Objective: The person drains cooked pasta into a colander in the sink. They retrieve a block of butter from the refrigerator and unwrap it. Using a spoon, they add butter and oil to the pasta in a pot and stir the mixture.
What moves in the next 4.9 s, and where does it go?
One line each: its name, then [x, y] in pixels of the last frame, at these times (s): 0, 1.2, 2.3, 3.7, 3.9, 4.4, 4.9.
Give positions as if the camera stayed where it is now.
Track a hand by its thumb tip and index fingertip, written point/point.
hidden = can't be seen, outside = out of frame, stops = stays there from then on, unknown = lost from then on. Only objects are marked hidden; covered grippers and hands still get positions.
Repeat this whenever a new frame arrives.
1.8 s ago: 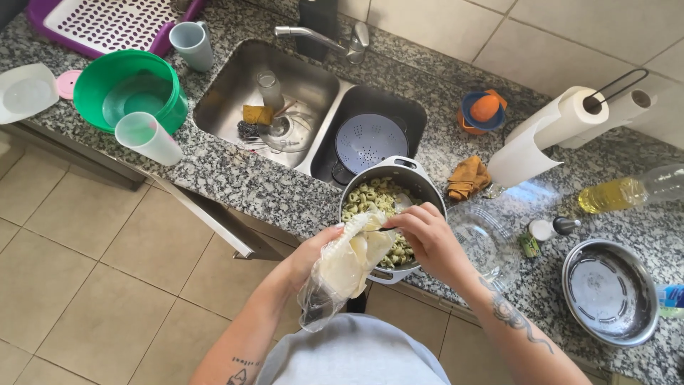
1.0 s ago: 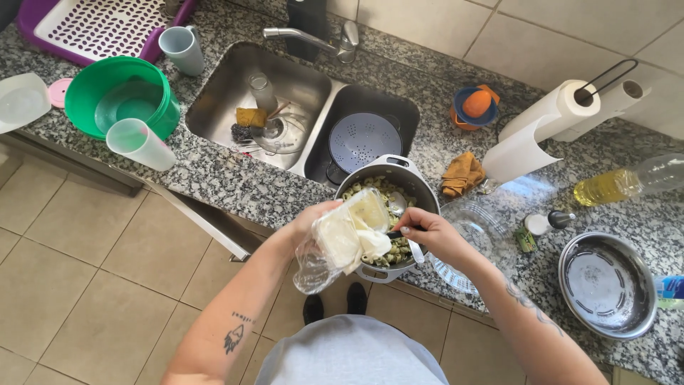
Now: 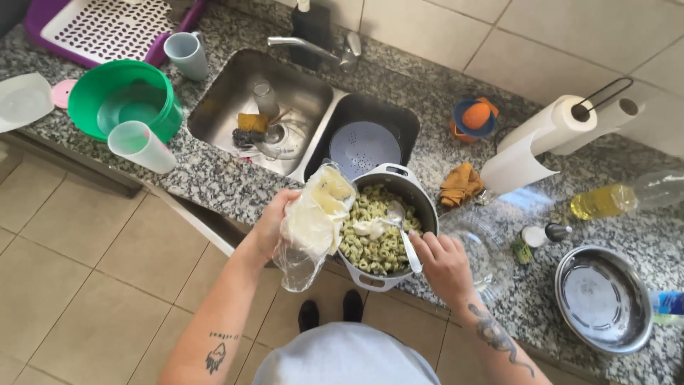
plastic-wrapped butter tub: [318, 214] [342, 235] [349, 236] [298, 210] [297, 211] [332, 225] [333, 232]
black-handled spoon: [404, 229] [365, 227] [378, 218] [395, 221] [398, 220] [364, 210] [378, 231]
left hand: [306, 185]/[328, 196] [334, 215]/[356, 207] [339, 213]/[356, 209] [308, 207]/[323, 209] [306, 208]/[321, 209] [324, 222]/[339, 206] [321, 206]/[341, 203]
right hand: [429, 240]/[412, 230] [385, 230]/[366, 225] [399, 223]/[385, 222] [418, 230]/[406, 221] [425, 234]/[407, 223] [397, 220]/[374, 213] [394, 234]/[382, 232]

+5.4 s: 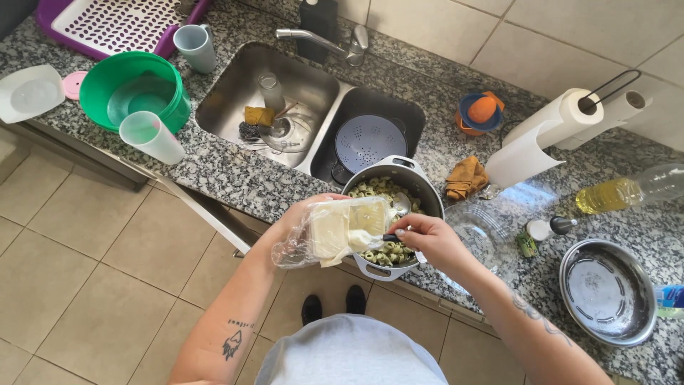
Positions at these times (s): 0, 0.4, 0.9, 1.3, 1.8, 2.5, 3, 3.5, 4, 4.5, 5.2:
plastic-wrapped butter tub: [344, 227] [344, 234] [346, 230] [317, 219] [287, 230] [299, 230] [285, 242] [287, 241] [285, 248] stops
black-handled spoon: [386, 237] [371, 225] [378, 238] [408, 216] [407, 201] [417, 207] [447, 225] [437, 221] [438, 221] [431, 226] [448, 221]
left hand: [335, 204]/[355, 200] [333, 207]/[350, 207] [337, 208]/[355, 207] [315, 210]/[334, 209] [290, 230]/[310, 227] [301, 230]/[320, 229] [295, 244]/[314, 243] [299, 250]/[317, 250] [293, 253]/[312, 253] stops
right hand: [401, 236]/[391, 231] [384, 228]/[370, 224] [390, 233]/[380, 231] [427, 220]/[415, 211] [431, 223]/[414, 209] [435, 225]/[423, 212] [459, 250]/[456, 235] [463, 255]/[449, 237] [463, 251]/[448, 234] [460, 249]/[443, 233] [464, 235]/[459, 225]

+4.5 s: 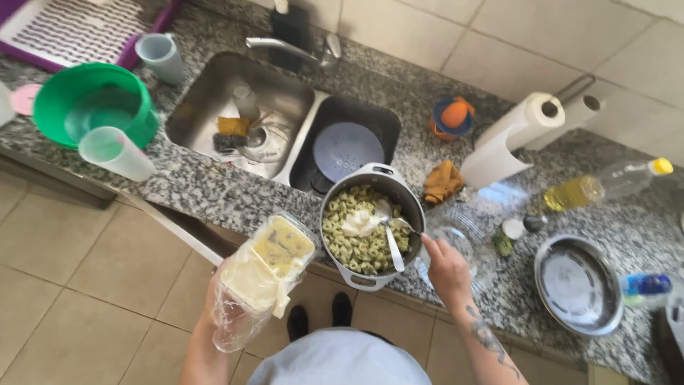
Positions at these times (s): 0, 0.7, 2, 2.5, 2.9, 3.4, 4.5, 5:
plastic-wrapped butter tub: [265, 265] [270, 263] [267, 264] [272, 259] [272, 260] [245, 246] [325, 190] [458, 326]
black-handled spoon: [414, 231] [430, 227] [429, 229] [429, 222] [422, 226] [339, 170] [232, 142] hidden
left hand: [275, 265]/[294, 264] [273, 264]/[291, 264] [267, 258]/[287, 260] [269, 253]/[288, 257] [265, 251]/[284, 255] [231, 240]/[254, 242] [299, 181]/[326, 186] [439, 312]/[462, 317]
right hand: [442, 252]/[426, 237] [446, 239]/[441, 229] [460, 247]/[438, 232] [456, 248]/[435, 233] [453, 244]/[428, 229] [364, 181]/[354, 170] [317, 257]/[311, 258] outside

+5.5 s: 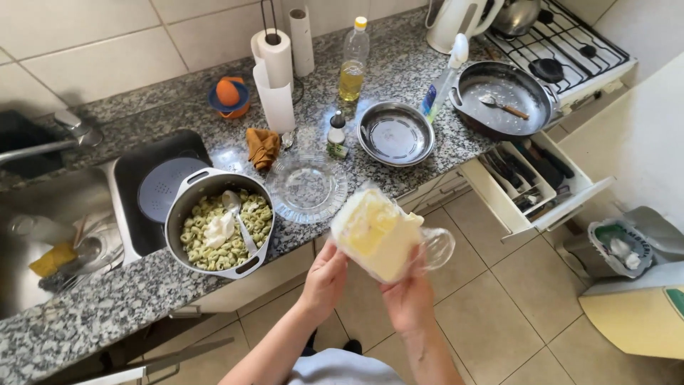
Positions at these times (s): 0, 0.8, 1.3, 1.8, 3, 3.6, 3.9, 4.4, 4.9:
plastic-wrapped butter tub: [376, 235] [369, 283] [379, 242] [360, 288] [341, 288] [356, 233] [347, 214] [378, 232] [366, 236]
left hand: [341, 246]/[349, 222] [365, 232]/[365, 224] [362, 263]/[340, 259] [373, 218]/[374, 217] [358, 237]/[356, 238] [343, 263]/[337, 240] [368, 241]/[360, 235] [308, 242]/[307, 234] [338, 197]/[330, 202]
right hand: [417, 245]/[398, 227] [400, 237]/[388, 234] [420, 220]/[408, 220] [391, 229]/[376, 224] [360, 249]/[350, 231] [386, 225]/[379, 215] [372, 219]/[379, 205] [413, 220]/[409, 215] [409, 225]/[406, 220]

